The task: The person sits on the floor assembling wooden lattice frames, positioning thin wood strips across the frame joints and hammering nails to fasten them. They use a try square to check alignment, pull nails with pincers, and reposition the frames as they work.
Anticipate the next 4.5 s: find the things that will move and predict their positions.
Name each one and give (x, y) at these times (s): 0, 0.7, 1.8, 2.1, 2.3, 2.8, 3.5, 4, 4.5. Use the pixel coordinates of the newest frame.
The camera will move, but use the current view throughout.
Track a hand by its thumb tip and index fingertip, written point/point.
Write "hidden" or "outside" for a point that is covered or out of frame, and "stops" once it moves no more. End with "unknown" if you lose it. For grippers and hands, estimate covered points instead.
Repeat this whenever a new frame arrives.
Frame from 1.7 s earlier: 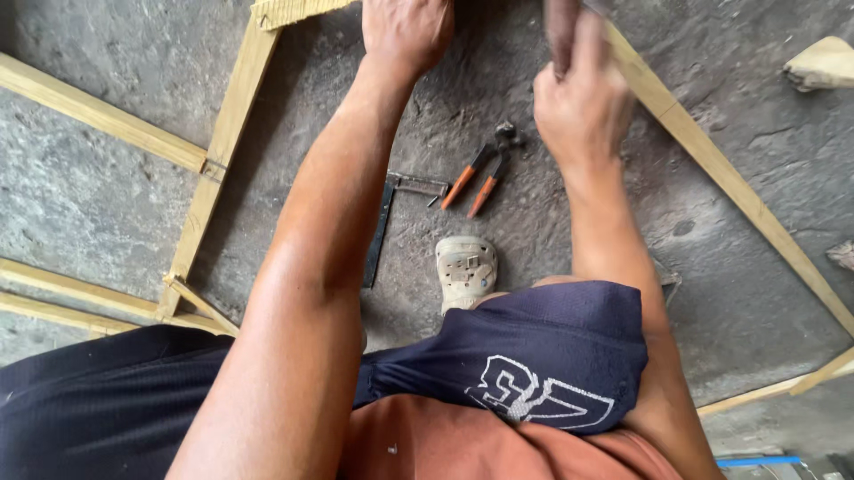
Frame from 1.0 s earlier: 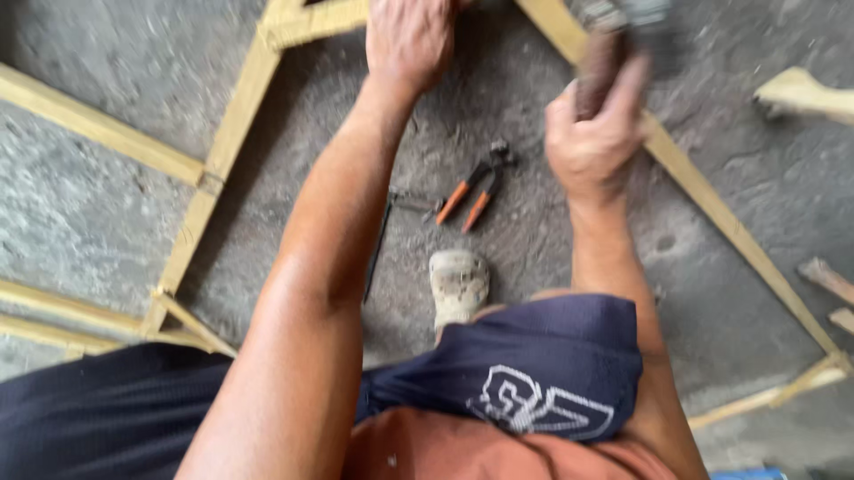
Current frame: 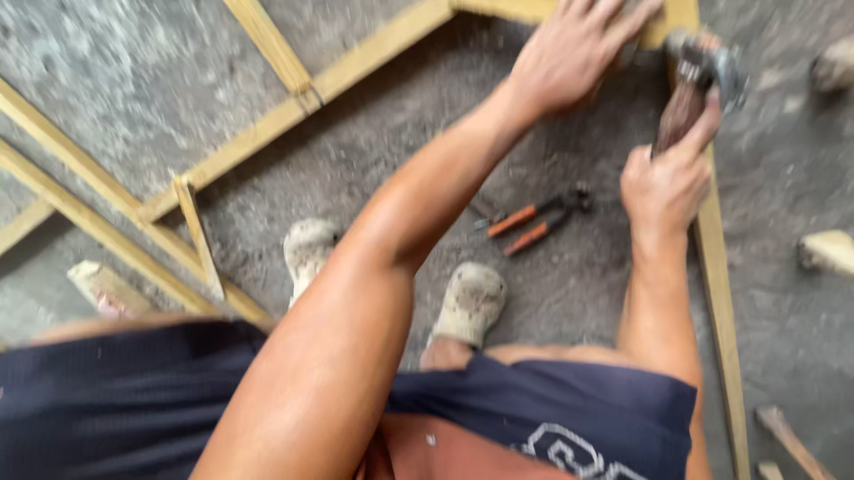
wooden-handled claw hammer: (687, 96) outside outside outside outside outside (638, 230) (623, 261) (623, 261)
metal try square: (480, 208) (480, 208) (480, 208) (480, 208) (480, 208) (480, 208) (480, 208) (514, 157) (575, 70)
left hand: (602, 63)/(631, 6) (604, 69)/(606, 17) (603, 71)/(614, 20) (603, 75)/(612, 31) (599, 75)/(612, 25) (597, 76)/(609, 26) (485, 164)/(493, 149) (493, 159)/(498, 131) (512, 119)/(509, 61)
right hand: (656, 154)/(720, 97) outside outside unknown

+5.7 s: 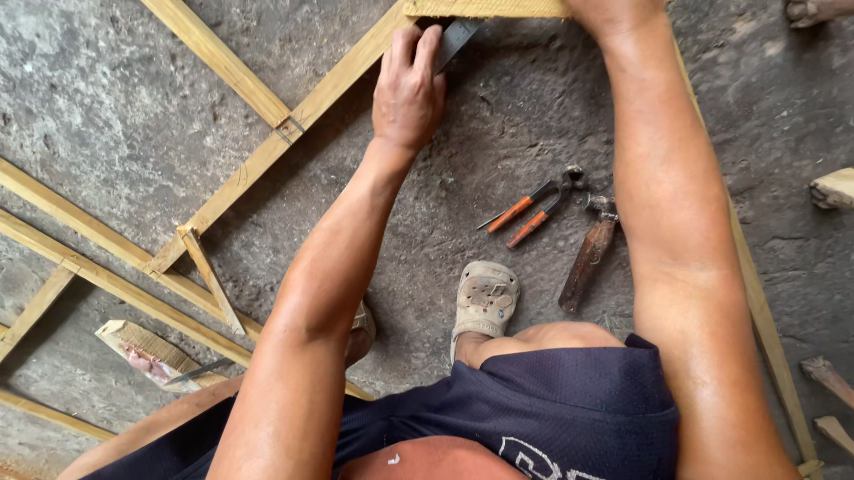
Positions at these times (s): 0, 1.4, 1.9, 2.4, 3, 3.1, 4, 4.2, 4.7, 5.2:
metal try square: (456, 37) (422, 36) outside (436, 29) outside outside outside outside outside outside
left hand: (434, 74)/(434, 31) (412, 69)/(394, 31) (390, 95)/(366, 25) (378, 109)/(336, 49) (386, 98)/(359, 75) (387, 96)/(360, 74) (386, 94)/(356, 75) (387, 91)/(357, 74) (388, 99)/(352, 73) (409, 115)/(381, 75)

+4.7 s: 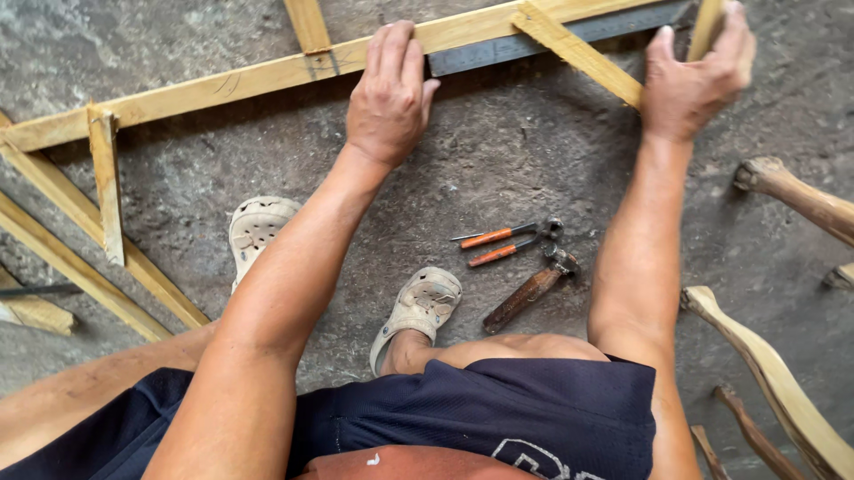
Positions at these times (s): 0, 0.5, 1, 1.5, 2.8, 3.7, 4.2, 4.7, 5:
metal try square: (580, 32) (572, 51) (541, 88) (558, 80) (516, 192) stops
left hand: (435, 85)/(415, 41) (442, 109)/(440, 59) (423, 167)/(423, 139) (484, 152)/(510, 117) outside (5, 69)/outside (10, 72)/outside outside (2, 74)/outside
right hand: (672, 49)/(724, 6) (650, 73)/(661, 48) (543, 173)/(568, 139) (588, 147)/(604, 137) (629, 200)/(659, 192) (639, 182)/(672, 182) (648, 185)/(677, 186) (645, 186)/(670, 187) (654, 186)/(683, 184)

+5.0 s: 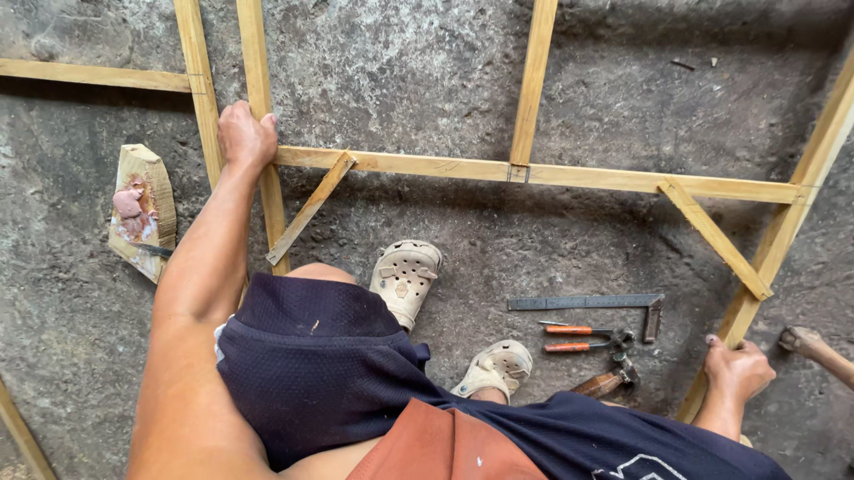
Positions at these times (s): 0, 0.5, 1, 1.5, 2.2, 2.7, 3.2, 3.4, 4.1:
wooden lattice frame with diagonal corner braces: (518, 173) (521, 172) (521, 170) (520, 173) (520, 178) (525, 178) (516, 183) (515, 185) (516, 210)
left hand: (273, 116)/(253, 113) (282, 115)/(264, 110) (288, 113)/(263, 105) (286, 116)/(267, 111) (263, 120)/(255, 141) (274, 123)/(274, 142) (263, 112)/(265, 144) (266, 114)/(261, 150) (285, 94)/(296, 153)
right hand: (709, 333)/(733, 338) (713, 333)/(736, 339) (699, 325)/(728, 326) (700, 343)/(727, 339) (682, 362)/(723, 356) (670, 384)/(695, 381) (712, 438)/(729, 435) outside outside

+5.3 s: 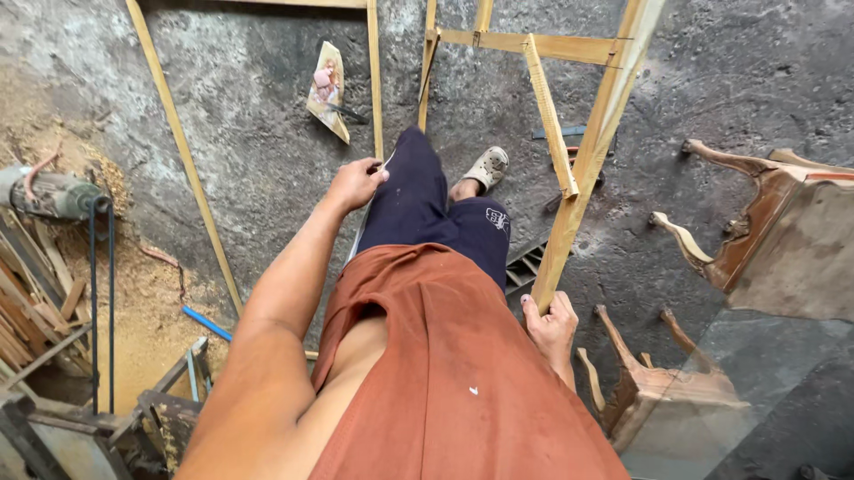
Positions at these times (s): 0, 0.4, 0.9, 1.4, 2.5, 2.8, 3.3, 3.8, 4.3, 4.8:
wooden lattice frame with diagonal corner braces: (480, 39) (425, 46) (425, 215) (432, 215) (433, 218) (439, 214) (394, 361) (379, 392) (386, 377) (390, 374)
left hand: (386, 173)/(378, 160) (338, 170)/(337, 153) (206, 176)/(205, 167) (234, 179)/(237, 166) (229, 179)/(231, 166) (223, 178)/(226, 165) (199, 151)/(210, 139) (216, 122)/(232, 108) (193, 136)/(193, 135) (217, 143)/(228, 124)
right hand: (527, 296)/(535, 300) (462, 301)/(473, 303) (387, 292)/(397, 298) (390, 291)/(403, 301) (394, 290)/(407, 299) (400, 285)/(414, 297) (396, 274)/(407, 277) (370, 301)/(386, 307) (381, 285)/(396, 290) (397, 295)/(409, 298)

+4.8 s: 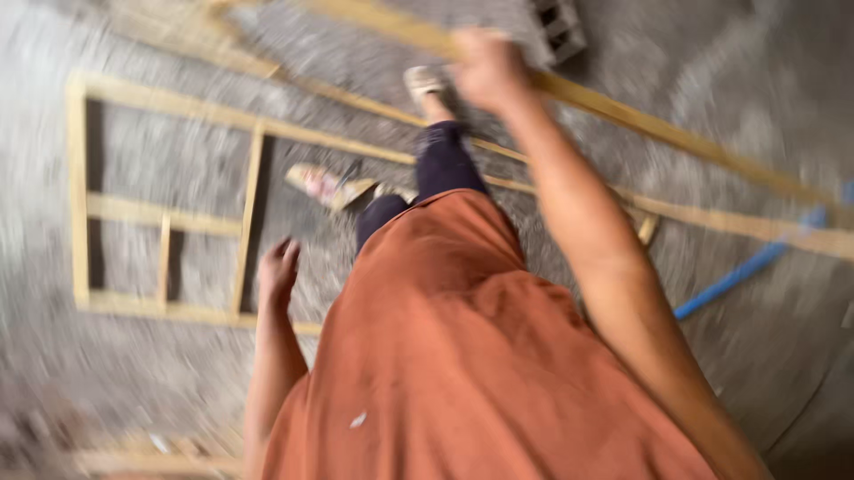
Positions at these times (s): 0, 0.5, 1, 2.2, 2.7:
wooden lattice frame with diagonal corner braces: (560, 91) outside outside (488, 137) (573, 86)
left hand: (300, 239)/(293, 232) (336, 319)/(335, 317) (343, 300)/(341, 299) (385, 102)/(388, 99) unknown
right hand: (456, 63)/(461, 48) (474, 18)/outside (466, 34)/(477, 6) (598, 189)/(603, 170) (621, 122)/(625, 106)

